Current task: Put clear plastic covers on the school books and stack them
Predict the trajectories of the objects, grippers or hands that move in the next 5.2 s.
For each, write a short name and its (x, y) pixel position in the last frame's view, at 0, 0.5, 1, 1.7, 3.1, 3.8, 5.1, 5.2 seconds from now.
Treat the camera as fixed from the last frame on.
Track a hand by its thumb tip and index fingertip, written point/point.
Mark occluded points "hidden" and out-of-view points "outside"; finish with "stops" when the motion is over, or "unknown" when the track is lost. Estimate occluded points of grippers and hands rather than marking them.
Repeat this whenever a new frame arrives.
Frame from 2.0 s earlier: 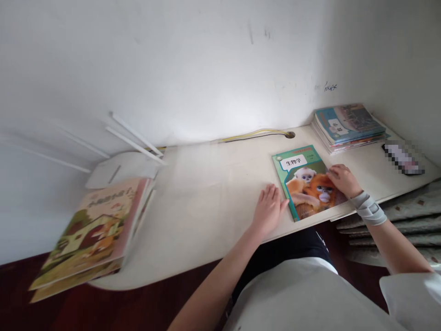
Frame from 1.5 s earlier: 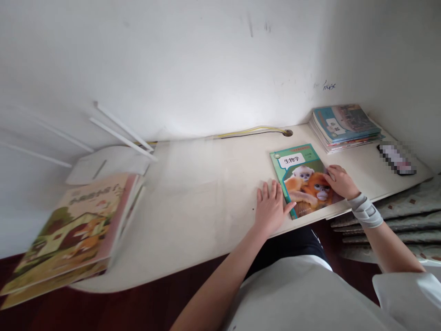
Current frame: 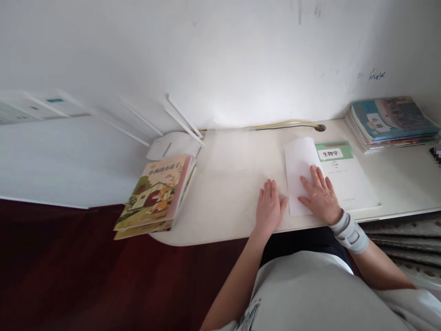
green biology textbook with monkeys on the cover: (332, 177) (330, 177) (330, 177) (327, 180) (320, 179) (315, 181) (318, 177) (320, 176)
clear plastic book cover: (277, 172) (277, 171) (277, 172) (275, 175) (276, 178) (268, 183) (265, 182) (267, 174)
left hand: (284, 198)/(275, 181) (277, 196)/(272, 178) (275, 196)/(271, 179) (277, 197)/(275, 181) (319, 212)/(326, 198) (313, 211)/(320, 198) (249, 192)/(251, 196) (248, 184)/(260, 187)
right hand: (302, 196)/(301, 178) (298, 194)/(299, 177) (291, 190)/(294, 176) (289, 202)/(288, 188) (297, 151)/(300, 138) (290, 161)/(289, 146) (290, 168)/(295, 153) (300, 169)/(302, 154)

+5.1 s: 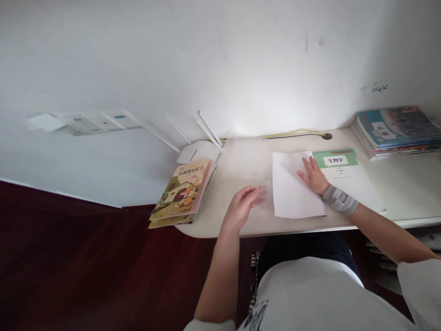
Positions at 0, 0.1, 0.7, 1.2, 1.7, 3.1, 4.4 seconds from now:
green biology textbook with monkeys on the cover: (324, 180) (326, 180) (312, 179) (329, 182) (326, 178) (314, 186) (317, 179)
clear plastic book cover: (274, 182) (276, 174) (274, 178) (335, 180) (325, 179) (314, 187) (317, 179)
left hand: (260, 189)/(262, 195) (260, 181)/(270, 186) (314, 179)/(314, 170) (355, 176)/(348, 157) (362, 197)/(355, 172) (289, 156)/(289, 160) (319, 184)/(321, 171)
right hand: (298, 171)/(303, 158) (306, 172)/(309, 159) (299, 167)/(299, 158) (392, 165)/(361, 162) (378, 183)/(380, 175) (349, 175)/(353, 171) (301, 180)/(298, 170)

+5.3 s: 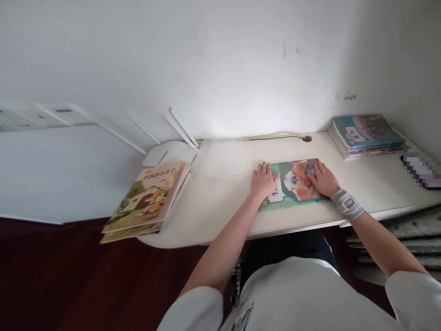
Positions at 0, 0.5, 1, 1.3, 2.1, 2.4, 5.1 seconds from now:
green biology textbook with monkeys on the cover: (293, 183) (294, 182) (292, 183) (292, 185) (291, 180) (292, 179) (362, 130)
clear plastic book cover: (293, 183) (294, 182) (292, 183) (292, 185) (291, 180) (292, 179) (362, 130)
left hand: (278, 173)/(268, 164) (295, 179)/(292, 167) (270, 172)/(261, 164) (265, 172)/(257, 167) (263, 161)/(263, 161) (262, 160)/(261, 160) (341, 138)/(340, 134)
right hand: (311, 175)/(316, 165) (284, 176)/(281, 169) (299, 171)/(301, 161) (305, 168)/(309, 159) (304, 157)/(303, 157) (316, 148)/(315, 145) (384, 130)/(385, 131)

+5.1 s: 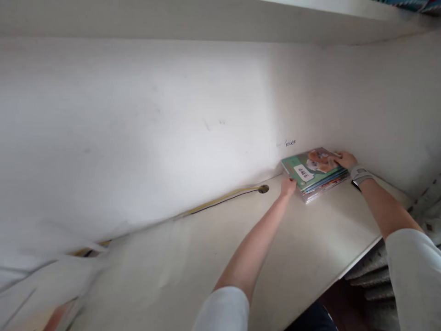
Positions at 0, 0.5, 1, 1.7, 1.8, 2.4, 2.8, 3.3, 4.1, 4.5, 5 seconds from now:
peach storybook with a house on the cover: (48, 322) (48, 322) (48, 322) (48, 322) (48, 322) (48, 322) (48, 322) (48, 322) outside outside outside
clear plastic book cover: hidden hidden (155, 260) (148, 263) (158, 251) (219, 252) (240, 258) (237, 254) stops
left hand: (299, 179)/(298, 174) (296, 181)/(294, 180) (188, 258)/(180, 246) (153, 271)/(162, 266) (164, 262)/(171, 256) (175, 306)/(178, 279) (188, 323)/(198, 300) outside/(144, 309) unknown
right hand: (334, 159)/(336, 159) (344, 155)/(345, 154) (260, 248)/(255, 238) (249, 247)/(246, 234) (243, 252)/(239, 234) (284, 251)/(267, 245) (286, 279)/(276, 254) (288, 257)/(278, 234) (276, 228)/(273, 213) (274, 243)/(271, 221) (273, 242)/(270, 221)

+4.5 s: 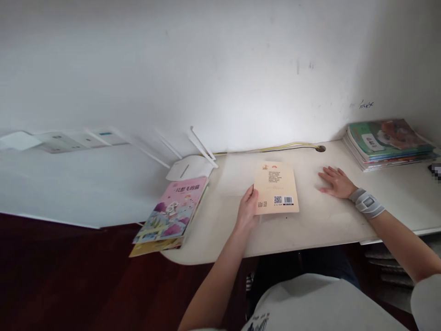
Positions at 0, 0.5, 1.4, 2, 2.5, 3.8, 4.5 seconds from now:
peach storybook with a house on the cover: (276, 188) (276, 192) (275, 190) (288, 186) (287, 188) (287, 198) (291, 197)
clear plastic book cover: (289, 184) (289, 184) (289, 184) (289, 184) (289, 184) (291, 191) (293, 194)
left hand: (260, 188)/(261, 184) (260, 199)/(256, 191) (257, 205)/(254, 197) (312, 198)/(319, 188) (316, 202)/(321, 194) (322, 206)/(322, 198) (323, 210)/(332, 204)
right hand: (320, 189)/(319, 174) (320, 189)/(319, 174) (321, 188)/(320, 174) (323, 183)/(319, 173) (324, 181)/(319, 173) (325, 179)/(320, 172) (326, 178)/(321, 171)

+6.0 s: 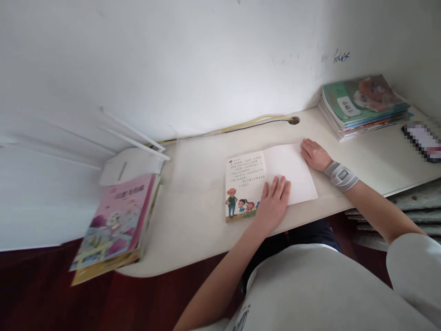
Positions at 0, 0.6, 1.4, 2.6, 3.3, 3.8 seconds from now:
clear plastic book cover: (270, 177) (273, 177) (267, 181) (277, 183) (281, 180) (276, 182)
left hand: (284, 198)/(290, 184) (251, 192)/(240, 175) unknown
right hand: (301, 152)/(298, 146) (297, 158)/(297, 147) (277, 201)/(272, 187) (277, 215)/(274, 196) (257, 208)/(254, 197) (277, 183)/(275, 165)

